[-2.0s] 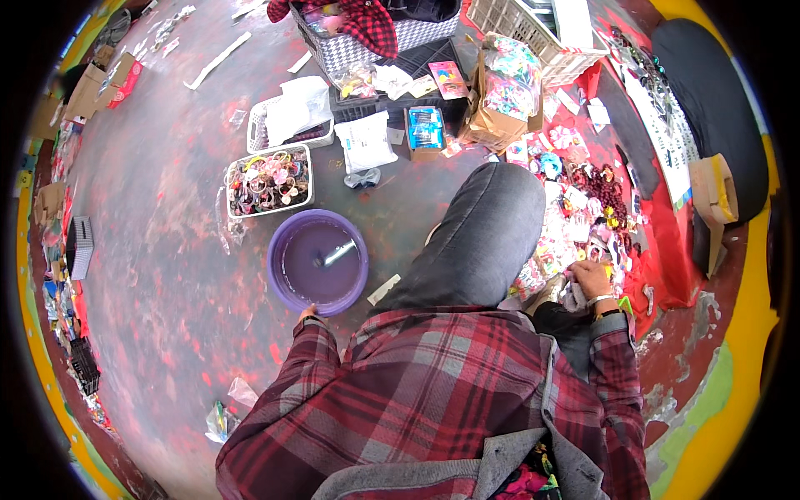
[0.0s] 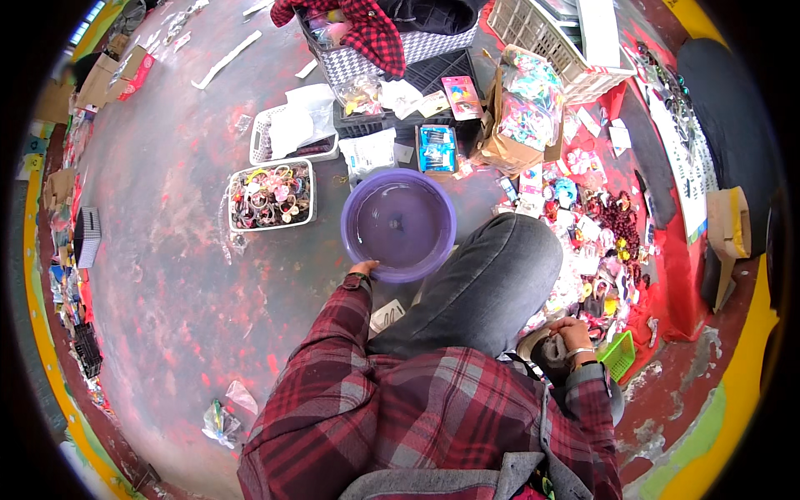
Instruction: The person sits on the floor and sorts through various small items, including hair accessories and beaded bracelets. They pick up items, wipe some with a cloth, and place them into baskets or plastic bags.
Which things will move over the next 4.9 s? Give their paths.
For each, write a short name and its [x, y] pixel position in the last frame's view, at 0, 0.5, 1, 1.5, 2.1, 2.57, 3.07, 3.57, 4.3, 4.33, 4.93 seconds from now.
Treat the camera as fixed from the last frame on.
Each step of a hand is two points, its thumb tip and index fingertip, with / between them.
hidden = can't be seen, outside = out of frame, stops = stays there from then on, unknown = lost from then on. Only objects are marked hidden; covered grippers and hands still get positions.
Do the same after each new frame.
plastic pack of colorful hair clips: [566, 278] [566, 278] [542, 283] [523, 276] [542, 265] [611, 247] [529, 158] [265, 286] [290, 284] [295, 281] [286, 279]
grey wiping cloth: [552, 347] [549, 325] [555, 307] [556, 274] [567, 287] [634, 291] [663, 228] [351, 281] [338, 276] [346, 276] [492, 331]
left hand: [372, 263]/[371, 261] [320, 190]/[315, 195] [501, 258]/[496, 253] [444, 284]/[447, 292] [476, 257]/[481, 252] [546, 189]/[546, 196] [323, 62]/[334, 74] [209, 288]/[221, 289] [275, 276]/[251, 268] [279, 275]/[253, 267] [370, 305]/[361, 280]
right hand: [558, 331]/[551, 327] [553, 320]/[554, 319] [574, 293]/[572, 294] [557, 266]/[555, 258] [565, 291]/[564, 282] [631, 267]/[625, 272] [653, 158]/[628, 156] [324, 260]/[335, 264] [320, 261]/[325, 251] [323, 256]/[326, 245] [482, 265]/[457, 246]

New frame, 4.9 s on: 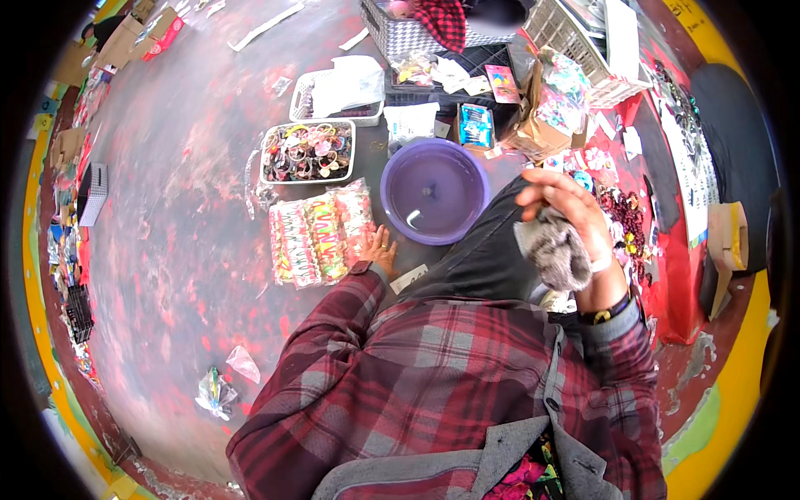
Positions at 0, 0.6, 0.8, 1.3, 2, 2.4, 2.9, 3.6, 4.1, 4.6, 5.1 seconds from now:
grey wiping cloth: [554, 250] [607, 268] [624, 269] [655, 358] [605, 424] [581, 357] [578, 305] [582, 317] [567, 326] [581, 265] [573, 270]
long white card of hairpins: hidden hidden hidden hidden [600, 253] [600, 253] [600, 253] [600, 253] [600, 253] [596, 248] [546, 273]
white hair clip card: hidden hidden hidden hidden [587, 265] [587, 265] [587, 265] [587, 265] [587, 265] [587, 265] [565, 296]
red fabric flower hair accessory: hidden hidden hidden hidden hidden hidden hidden [608, 288] [593, 296] stops
left hand: [398, 268]/[390, 242] [371, 255]/[368, 247] [363, 252]/[364, 243] [358, 246]/[360, 239] [653, 212]/[643, 213] [669, 237]/[661, 243] [663, 196]/[657, 201] [663, 209]/[657, 215] [660, 214]/[655, 219] [658, 201]/[653, 208] [662, 196]/[656, 205]
right hand: [548, 191]/[526, 176] [623, 228]/[608, 215] [641, 237]/[629, 223] [681, 346]/[678, 330] [627, 423]/[626, 417] [593, 347]/[593, 343] [585, 293]/[597, 291] [586, 304]/[592, 285] [576, 315]/[574, 308] [584, 261]/[595, 243] [544, 283]/[542, 274]

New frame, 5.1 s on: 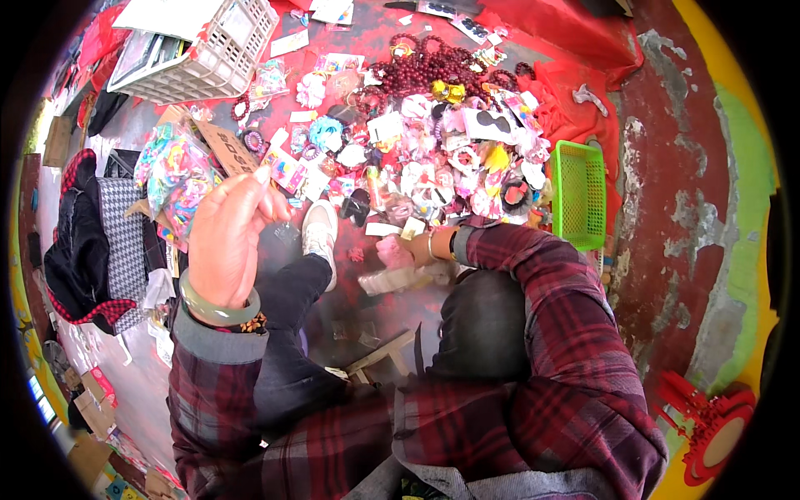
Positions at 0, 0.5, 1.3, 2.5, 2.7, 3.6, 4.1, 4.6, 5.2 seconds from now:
grey wiping cloth: [431, 197] [430, 210] [465, 207] [465, 198] [451, 202] [478, 163] [447, 195] [426, 237] [442, 203]
bunch of dark red bead bracelets: hidden hidden hidden hidden hidden [464, 130] [428, 159] [412, 199] [420, 184]
long white card of hairpins: [388, 280] [370, 301] stops
white hair clip card: [430, 272] [407, 287] stops
left hand: [255, 171]/[261, 216] [265, 171]/[269, 212] [282, 170]/[287, 211] [295, 174]/[301, 208] [300, 172]/[304, 205] [291, 172]/[294, 209] [292, 174]/[295, 211] stops
right hand: [411, 265]/[404, 253] [430, 192]/[417, 172] [465, 177]/[462, 173] [449, 169]/[453, 146] [439, 188]/[442, 166] [474, 137]/[478, 125] [438, 173]/[443, 164] [413, 228]/[417, 217] [432, 178]/[430, 166]

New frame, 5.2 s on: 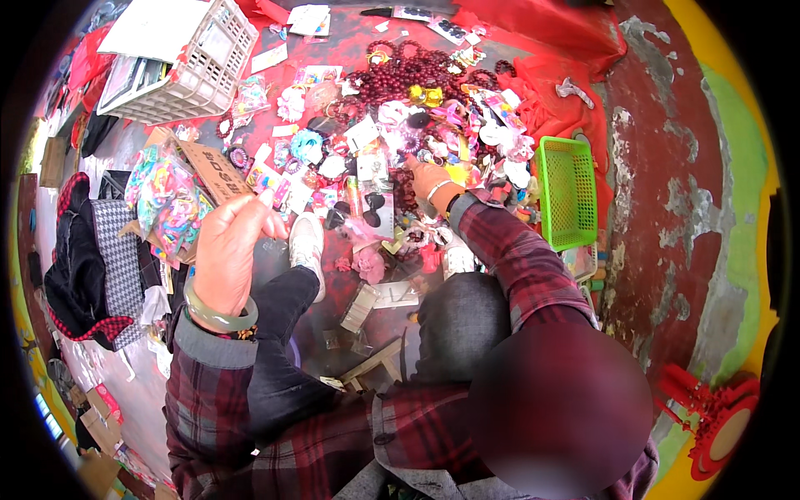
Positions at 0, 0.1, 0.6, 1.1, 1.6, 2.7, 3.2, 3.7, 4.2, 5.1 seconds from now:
grey wiping cloth: [428, 207] [426, 207] [441, 221] [423, 218] [423, 225] [418, 227] [433, 218] [404, 212] [341, 200] [318, 236]
bunch of dark red bead bracelets: [404, 190] [405, 189] [411, 203] [404, 203] [403, 204] [398, 204] [404, 198] [264, 201] [261, 262] [191, 224]
left hand: [261, 195]/[266, 228] [262, 195]/[266, 228] [270, 197]/[275, 230] [254, 206]/[260, 243] [258, 203]/[264, 240] [264, 200]/[271, 234] [272, 209]/[281, 236] [238, 169]/[289, 151] [225, 217]/[250, 213] [211, 257]/[219, 215]
right hand: [416, 183]/[413, 171] [415, 179]/[412, 167] [425, 204]/[419, 198] [412, 192]/[408, 179] [412, 203]/[413, 188] [403, 213]/[403, 203] [410, 202]/[405, 177] [268, 218]/[262, 177] [357, 162]/[338, 160] [454, 156]/[431, 164]

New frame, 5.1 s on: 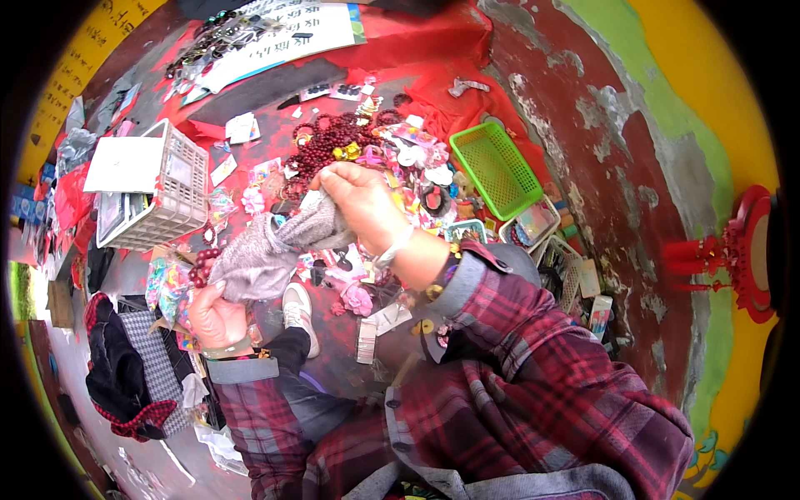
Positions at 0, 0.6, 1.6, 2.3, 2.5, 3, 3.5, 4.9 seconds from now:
grey wiping cloth: [275, 247] [287, 276] [317, 236] [270, 263] [282, 256] [300, 278] [295, 229] [304, 217]
bunch of dark red bead bracelets: [205, 267] [246, 261] [266, 263] [297, 286] [289, 292] [253, 281] [280, 265] [303, 264]
left hand: [221, 284]/[220, 261] [260, 281]/[259, 254] [286, 268]/[294, 261] [314, 290]/[318, 274] [258, 267]/[288, 255] [213, 265]/[255, 294] [259, 262]/[301, 265] [271, 228]/[309, 237]
right hand: [323, 174]/[315, 184] [298, 253]/[294, 245] [312, 204]/[288, 206] [285, 259]/[275, 258] [290, 253]/[274, 245] [296, 264]/[278, 249] [291, 235]/[285, 212] [296, 206]/[295, 209]

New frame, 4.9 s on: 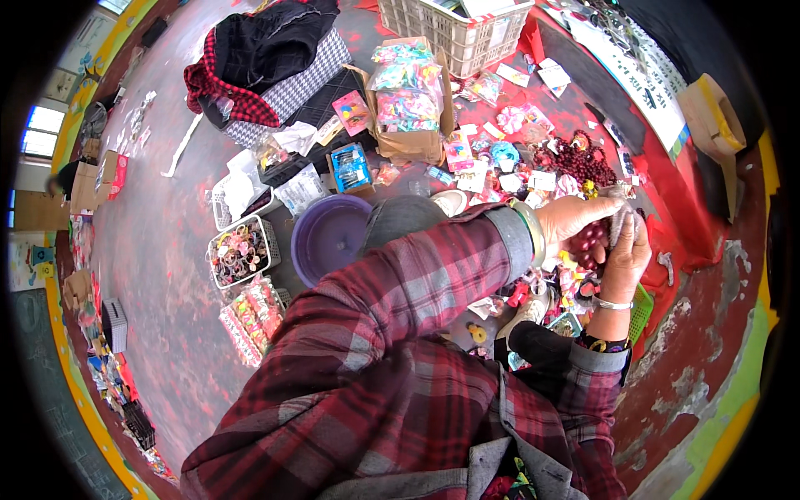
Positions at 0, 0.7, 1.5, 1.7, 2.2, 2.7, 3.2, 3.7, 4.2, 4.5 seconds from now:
grey wiping cloth: [618, 222] [623, 217] [598, 241] [603, 220] [597, 241] [641, 215] [571, 194] [605, 234] [605, 222] [605, 219]
bunch of dark red bead bracelets: [590, 240] [585, 187] [604, 212] [601, 189] [607, 217] [584, 192] [570, 238] [579, 221] [584, 196] [587, 187]
left hand: [617, 205]/[612, 238] [560, 129]/[572, 181] [600, 193]/[606, 197] [592, 171]/[602, 180] [599, 202]/[607, 208] [576, 163]/[594, 173] [587, 192]/[599, 205] [594, 194]/[596, 210] [581, 163]/[588, 177] [586, 204]/[598, 186]
right hand: [629, 215]/[617, 211] [653, 202]/[626, 182] [625, 215]/[614, 198] [626, 216]/[612, 193] [626, 216]/[623, 209] [664, 231]/[657, 213] [598, 210]/[596, 194] [642, 225]/[631, 202] [644, 223]/[619, 185] [625, 216]/[615, 186]

